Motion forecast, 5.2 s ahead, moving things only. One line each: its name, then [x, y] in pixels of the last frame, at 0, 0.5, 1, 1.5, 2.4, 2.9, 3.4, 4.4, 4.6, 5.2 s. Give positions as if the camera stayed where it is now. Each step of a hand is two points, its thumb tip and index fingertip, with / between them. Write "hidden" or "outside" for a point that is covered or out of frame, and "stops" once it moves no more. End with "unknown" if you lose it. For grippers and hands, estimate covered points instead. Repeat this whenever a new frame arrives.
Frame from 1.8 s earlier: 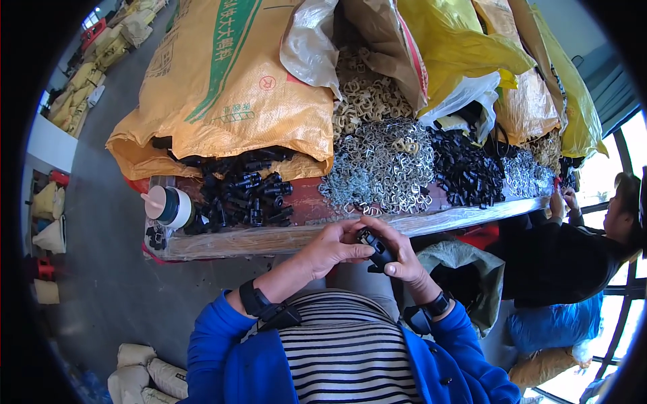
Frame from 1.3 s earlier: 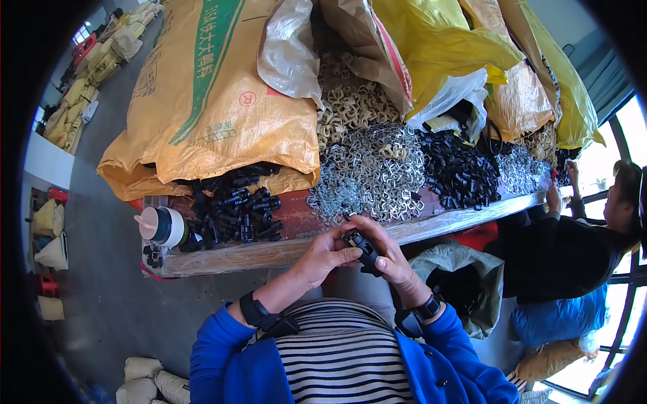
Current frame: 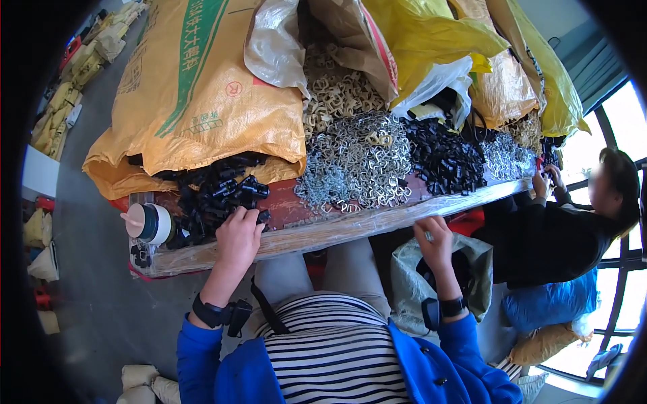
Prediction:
black plastic connector with narrow stem: [260, 217] [253, 208] [257, 216] [275, 219] [322, 214] [309, 209] [316, 204] [319, 204] [332, 207] [337, 248]
left hand: [260, 227]/[255, 211] [262, 215]/[254, 207] [258, 219]/[262, 205] [273, 220]/[282, 202] [342, 219]/[338, 207] [328, 210]/[329, 204] [334, 204]/[332, 200] [320, 205]/[328, 194] [326, 209]/[335, 205] [334, 243]/[345, 248]
right hand: [419, 227]/[421, 224] [376, 201]/[377, 197] [365, 193]/[369, 193] [359, 192]/[363, 191] [347, 203]/[344, 209] [337, 204]/[336, 209] [342, 198]/[341, 203] [341, 216]/[345, 215] [341, 221]/[345, 216] [345, 257]/[345, 252]

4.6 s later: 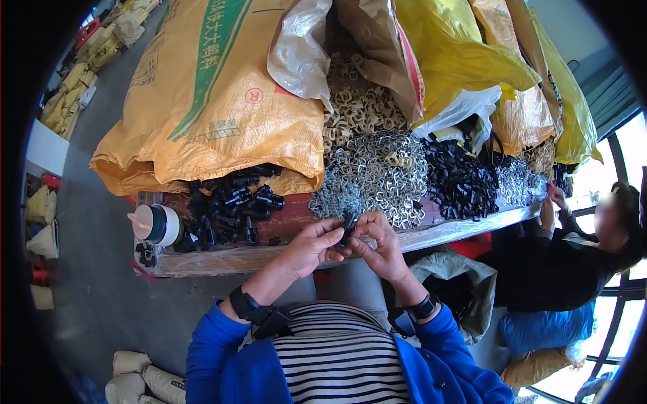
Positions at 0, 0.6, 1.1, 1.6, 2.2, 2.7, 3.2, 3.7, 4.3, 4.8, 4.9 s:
black plastic connector with narrow stem: [347, 228] [349, 266] [350, 251] [353, 252] [346, 258] [354, 244] [352, 245] [349, 245] [353, 246] [352, 261] [351, 260]
silver metal clip: hidden hidden hidden hidden hidden hidden hidden [401, 213] [363, 244] [366, 260] [365, 259]
left hand: [340, 228]/[349, 224] [344, 263]/[355, 267] [342, 254]/[354, 251] [344, 255]/[356, 253] [336, 260]/[349, 259] [344, 247]/[355, 247] [341, 250]/[352, 249] [338, 250]/[349, 249] [343, 252]/[354, 247] [343, 266]/[354, 260] [342, 265]/[354, 261]
right hand: [353, 241]/[358, 237] [355, 277]/[355, 273] [367, 248]/[367, 241] [402, 207]/[408, 206] [407, 204]/[413, 203] [414, 200]/[416, 203] [418, 204]/[417, 209] [395, 217]/[394, 224] [361, 252]/[363, 250] [361, 271]/[362, 268] [359, 272]/[360, 268]

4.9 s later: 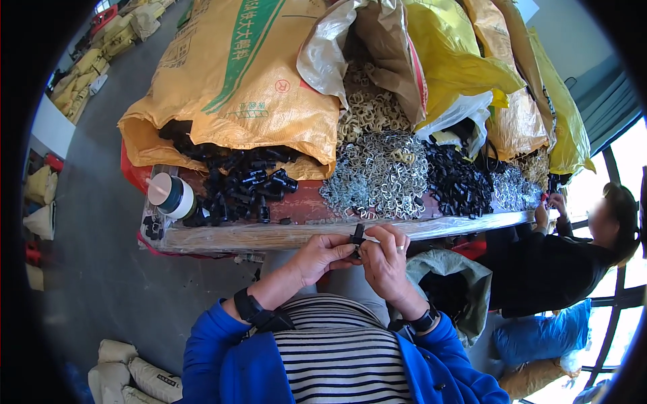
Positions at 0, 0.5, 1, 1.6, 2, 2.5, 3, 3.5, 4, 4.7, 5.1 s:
black plastic connector with narrow stem: [358, 240] [358, 231] [361, 240] [359, 234] [359, 234] [350, 223] [357, 225] [353, 231] [353, 223] [357, 233] [354, 236]
beige plastic clip: hidden hidden hidden hidden hidden hidden [380, 216] [356, 236] [354, 228] [357, 239] [354, 241]
left hand: [349, 245]/[359, 243] [353, 238]/[361, 239] [354, 246]/[364, 245] [351, 241]/[362, 237] [351, 245]/[360, 241] [343, 228]/[351, 226] [350, 233]/[357, 230] [344, 237]/[353, 233] [346, 227]/[354, 227] [347, 234]/[357, 233] [345, 237]/[354, 237]
right hand: [365, 251]/[366, 246] [363, 246]/[366, 238] [367, 255]/[370, 247] [367, 252]/[366, 239] [364, 244]/[373, 231] [408, 161]/[414, 154] [386, 217]/[381, 211] [364, 234]/[361, 231] [362, 224]/[362, 221] [364, 236]/[365, 236] [358, 240]/[362, 236]

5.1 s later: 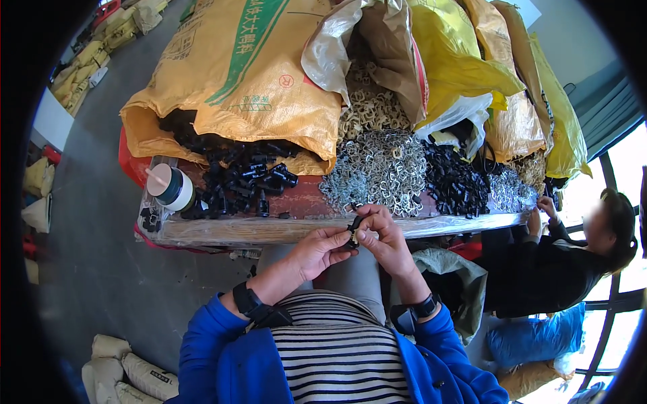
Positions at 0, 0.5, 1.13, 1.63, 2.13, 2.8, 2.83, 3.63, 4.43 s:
black plastic connector with narrow stem: [354, 231] [355, 228] [354, 232] [353, 218] [351, 220] [357, 232] [357, 231] [353, 209] [347, 209]
beige plastic clip: [354, 236] [354, 232] [353, 236] [353, 222] [351, 225] hidden hidden hidden hidden
left hand: [344, 233]/[353, 232] [345, 227]/[354, 229] [349, 233]/[355, 235] [347, 221]/[354, 224] [345, 224]/[352, 223] [348, 230]/[356, 232] [348, 231]/[356, 233] [346, 208]/[352, 212] [339, 212]/[345, 208]
right hand: [357, 235]/[361, 232] [357, 228]/[363, 227] [363, 228]/[367, 224] [416, 202]/[421, 197] [398, 213]/[397, 214] [353, 238]/[359, 215] [353, 239]/[358, 216] [462, 149]/[467, 143] [440, 173]/[434, 182]

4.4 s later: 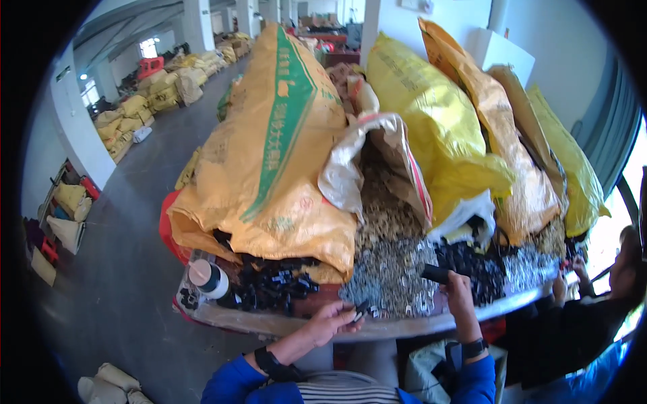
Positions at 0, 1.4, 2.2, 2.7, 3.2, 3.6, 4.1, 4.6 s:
black plastic tube sleeve: [436, 274] [378, 325] [370, 342] [385, 340] [375, 346] [366, 352] [368, 351] hidden
left hand: [354, 314]/[359, 310] [359, 319]/[362, 314] [358, 328]/[363, 318] [371, 330]/[373, 319] [329, 300]/[324, 283] [374, 313]/[389, 301] [377, 323]/[390, 299] [312, 295]/[313, 280]
right hand: [450, 270]/[445, 279] [399, 321]/[386, 333] [386, 348]/[384, 328] [382, 351]/[381, 318] [467, 373]/[466, 370] [369, 360]/[360, 342] [370, 360]/[364, 340] [446, 359]/[451, 351]

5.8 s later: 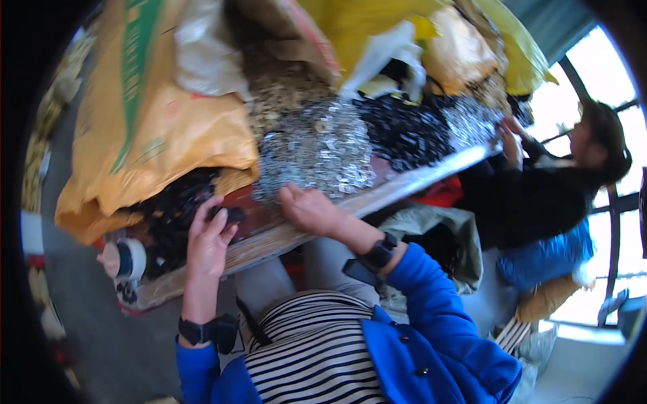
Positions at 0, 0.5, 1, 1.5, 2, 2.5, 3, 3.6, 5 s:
black plastic connector with narrow stem: [228, 216] [273, 209] [256, 232] [259, 212] [256, 208] [285, 224] [299, 224] [296, 224] [289, 200]
small metal spring: hidden hidden hidden [276, 196] [279, 206] [297, 221] hidden hidden hidden
left hand: [224, 210]/[221, 200] [276, 214]/[272, 204] [272, 233]/[265, 219] [274, 207]/[269, 205] [272, 203]/[274, 206] [279, 218]/[293, 214] [293, 229]/[305, 220] [287, 227]/[298, 221] [282, 206]/[289, 200]
right hand: [291, 207]/[290, 199] [287, 210]/[283, 198] [278, 223]/[273, 208] [279, 204]/[272, 196] [283, 209]/[284, 206] [306, 226]/[302, 220] [307, 236]/[304, 230] [337, 189]/[338, 179] [335, 182]/[330, 187]

